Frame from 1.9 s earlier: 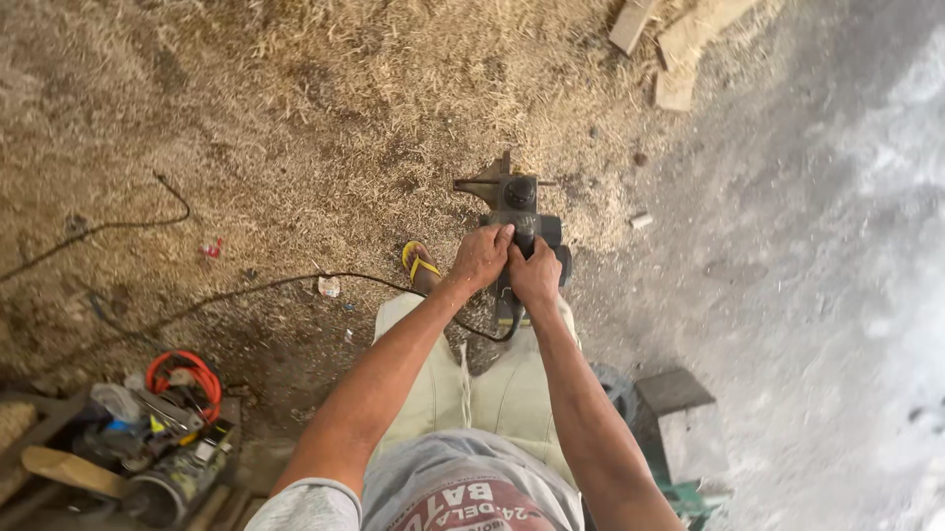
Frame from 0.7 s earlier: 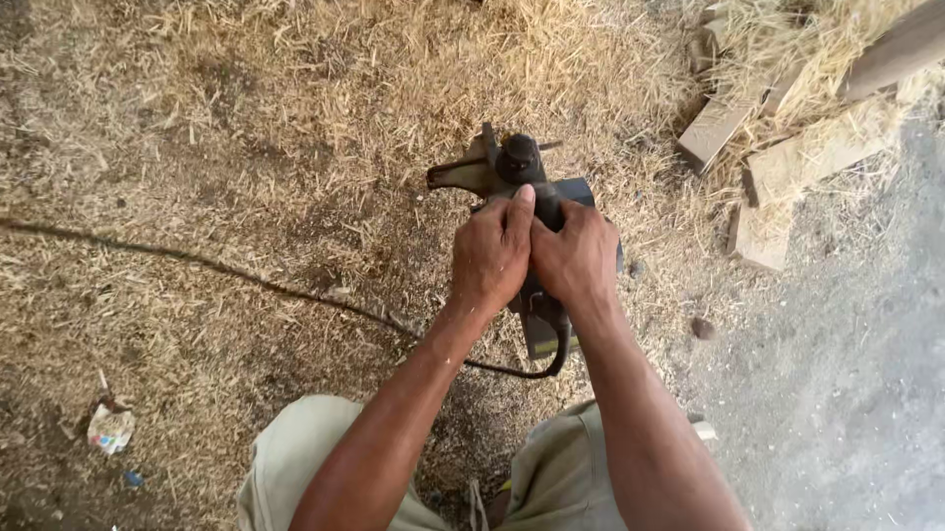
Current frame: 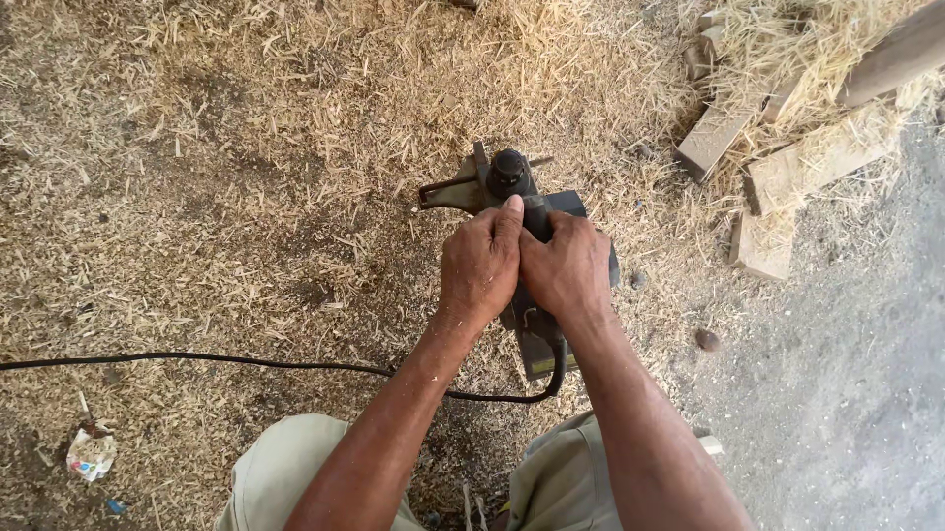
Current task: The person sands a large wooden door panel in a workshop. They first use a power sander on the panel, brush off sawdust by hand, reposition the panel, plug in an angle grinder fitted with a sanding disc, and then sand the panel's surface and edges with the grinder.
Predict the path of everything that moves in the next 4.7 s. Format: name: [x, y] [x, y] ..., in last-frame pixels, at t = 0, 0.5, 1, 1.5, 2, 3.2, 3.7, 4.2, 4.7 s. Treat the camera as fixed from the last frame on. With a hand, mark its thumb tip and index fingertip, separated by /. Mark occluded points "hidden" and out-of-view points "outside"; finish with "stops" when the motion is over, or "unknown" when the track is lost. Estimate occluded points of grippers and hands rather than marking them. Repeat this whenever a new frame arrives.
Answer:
black corded electric hand planer: [527, 255] [522, 244] [506, 243] [508, 259] [498, 250] [468, 267] [476, 254] [485, 254] [504, 244]
left hand: [519, 199]/[518, 235] [522, 181]/[520, 218] [515, 176]/[514, 214] [505, 202]/[501, 237] [502, 199]/[499, 234] [497, 203]/[501, 195] [492, 221]/[483, 234] [486, 244]/[474, 257] [511, 223]/[494, 240]
right hand: [519, 220]/[534, 235] [529, 210]/[540, 222] [526, 205]/[536, 217] [508, 229]/[517, 242] [504, 228]/[520, 233] [490, 226]/[516, 218] [486, 249]/[496, 231] [481, 285]/[491, 266] [511, 233]/[531, 220]

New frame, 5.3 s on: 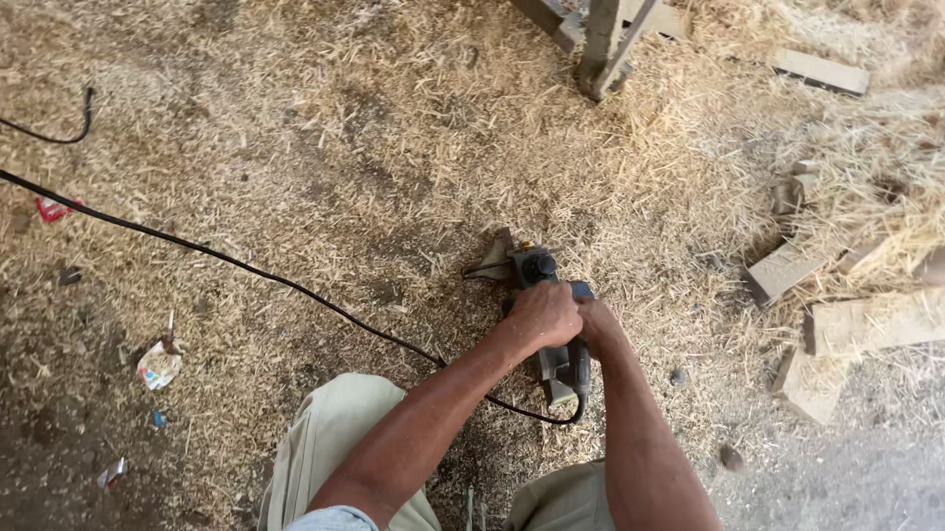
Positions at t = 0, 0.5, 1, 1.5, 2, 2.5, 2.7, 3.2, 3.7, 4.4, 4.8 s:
black corded electric hand planer: [549, 320] [540, 321] [534, 326] [556, 329] [559, 298] stops
left hand: [571, 315]/[558, 316] [582, 319]/[554, 318] [574, 316]/[549, 315] [594, 323]/[564, 320] [606, 294]/[585, 282] [568, 263]/[567, 264] [574, 267]/[576, 265] [578, 299]/[580, 300] [609, 452]/[594, 430] unknown
right hand: [556, 315]/[561, 321] [539, 323]/[545, 319] [533, 321]/[541, 318] [559, 316]/[584, 311] [607, 286]/[604, 281] [579, 261]/[583, 259] [583, 265]/[587, 265] [579, 298]/[579, 300] [605, 448]/[594, 436] unknown

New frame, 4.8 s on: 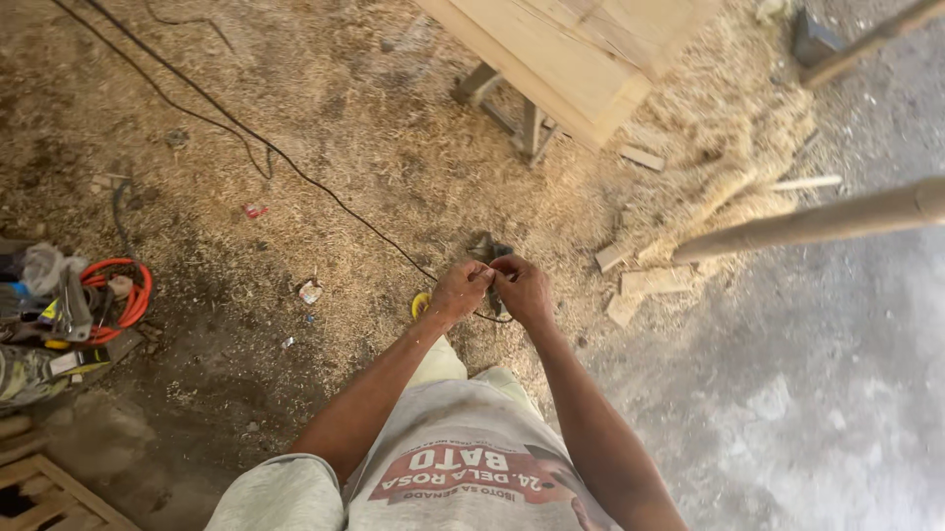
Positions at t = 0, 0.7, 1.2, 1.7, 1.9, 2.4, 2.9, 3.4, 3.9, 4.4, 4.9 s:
left hand: [491, 272]/[490, 272] [393, 194]/[395, 197] [371, 138]/[373, 143] [395, 29]/[397, 36] [395, 9]/[394, 11] outside outside outside outside [357, 8]/[384, 22] [354, 41]/[385, 31]
right hand: [493, 271]/[496, 265] [394, 192]/[390, 187] [371, 131]/[371, 130] [394, 7]/[399, 11] outside outside outside outside outside outside/[382, 16] [363, 15]/[396, 51]

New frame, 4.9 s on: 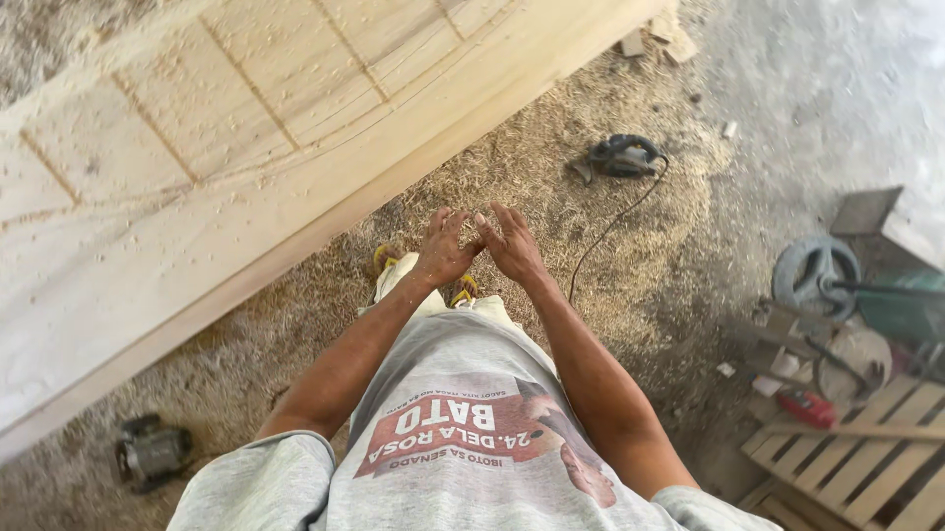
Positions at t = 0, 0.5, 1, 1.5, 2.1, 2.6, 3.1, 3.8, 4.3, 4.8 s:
left hand: [486, 242]/[463, 207] [460, 190]/[419, 160] [438, 135]/[381, 122] [396, 62]/[335, 64] outside [311, 35]/[268, 38] [309, 84]/[259, 96] [356, 171]/[312, 154] [271, 52]/[223, 44] [357, 128]/[318, 115]
right hand: [479, 222]/[494, 200] [454, 184]/[478, 155] [459, 139]/[474, 92] [415, 56]/outside outside outside outside [375, 139]/[387, 82] [273, 16]/outside [340, 111]/[359, 47]

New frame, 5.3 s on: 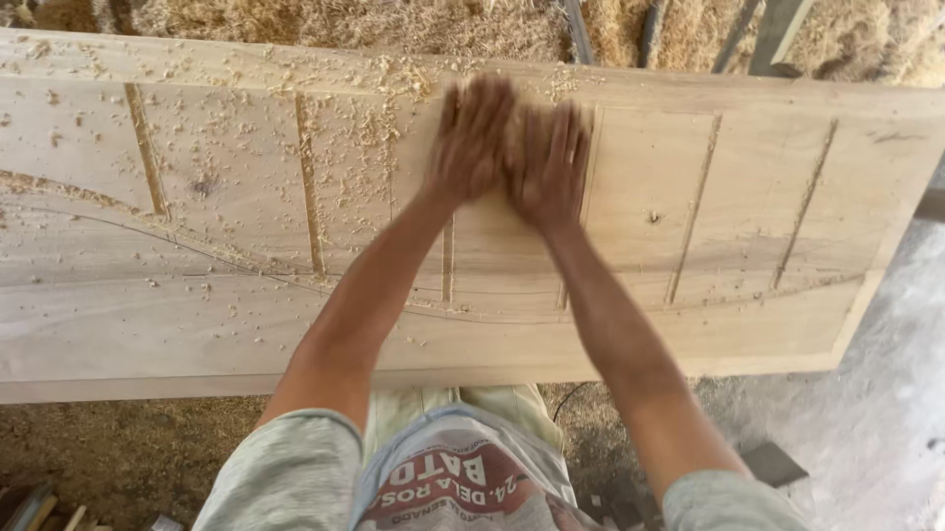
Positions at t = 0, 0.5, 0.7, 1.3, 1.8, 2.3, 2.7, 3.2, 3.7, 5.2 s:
left hand: [516, 124]/[516, 68] [458, 223]/[405, 166] [369, 191]/[311, 135] [339, 325]/[330, 273] [306, 154]/[306, 102] [367, 226]/[331, 175] [281, 72]/[243, 11] [191, 237]/[173, 193] outside outside
right hand: [502, 138]/[531, 80] [504, 66]/[592, 26] [340, 74]/[415, 7] [326, 314]/[334, 272] [286, 131]/[307, 81] [359, 209]/[426, 170] [284, 43]/outside [172, 218]/[166, 168] [171, 36]/outside outside

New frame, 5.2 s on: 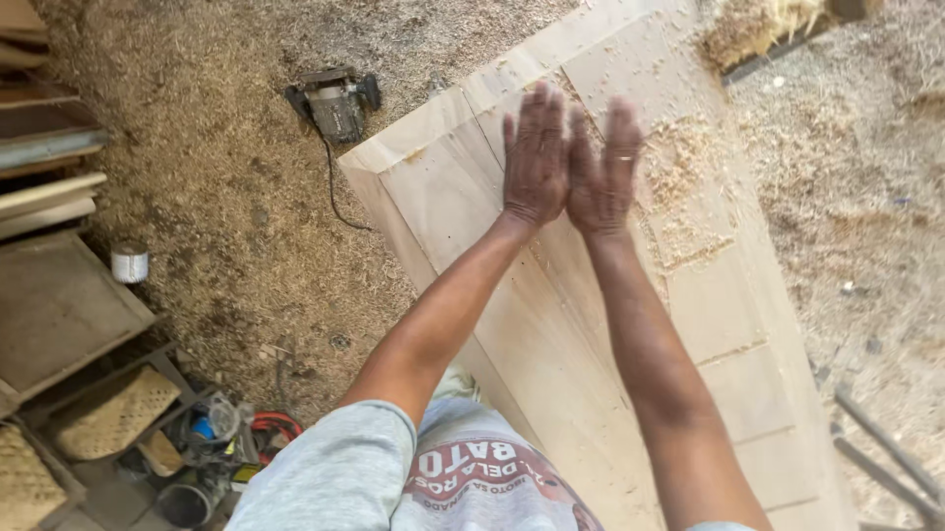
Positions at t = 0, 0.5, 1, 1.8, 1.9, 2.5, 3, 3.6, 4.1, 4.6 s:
left hand: [559, 134]/[548, 85] [524, 115]/[498, 72] [582, 180]/[572, 133] [653, 288]/[657, 249] [642, 280]/[641, 238] [582, 187]/[573, 140] [592, 191]/[589, 145] [606, 386]/[640, 346] [550, 489]/[591, 451] [556, 457]/[601, 474]
right hand: [562, 124]/[597, 69] [499, 90]/[499, 41] [580, 184]/[581, 143] [641, 296]/[647, 272] [640, 290]/[644, 271] [607, 190]/[612, 157] [622, 144]/[670, 107] [649, 369]/[701, 372] [579, 464]/[623, 470] [584, 498]/[617, 494]

